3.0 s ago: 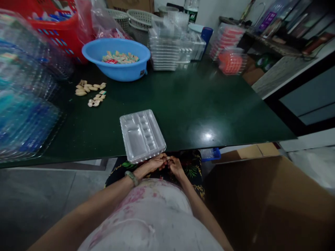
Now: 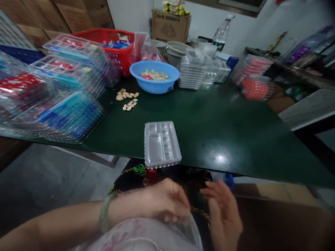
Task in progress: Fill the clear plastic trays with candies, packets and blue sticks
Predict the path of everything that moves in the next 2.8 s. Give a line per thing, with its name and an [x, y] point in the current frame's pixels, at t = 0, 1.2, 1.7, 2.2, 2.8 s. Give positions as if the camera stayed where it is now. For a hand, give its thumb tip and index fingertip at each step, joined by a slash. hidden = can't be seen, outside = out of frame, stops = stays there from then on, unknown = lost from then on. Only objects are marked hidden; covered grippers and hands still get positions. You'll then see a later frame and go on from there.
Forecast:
clear plastic compartment tray: [162, 144] [162, 144] [168, 139] [168, 138] [162, 140]
right hand: [210, 197]/[217, 181] [156, 164]/[154, 159] [152, 154]/[159, 157] [157, 151]/[161, 156] [172, 144]/[169, 150]

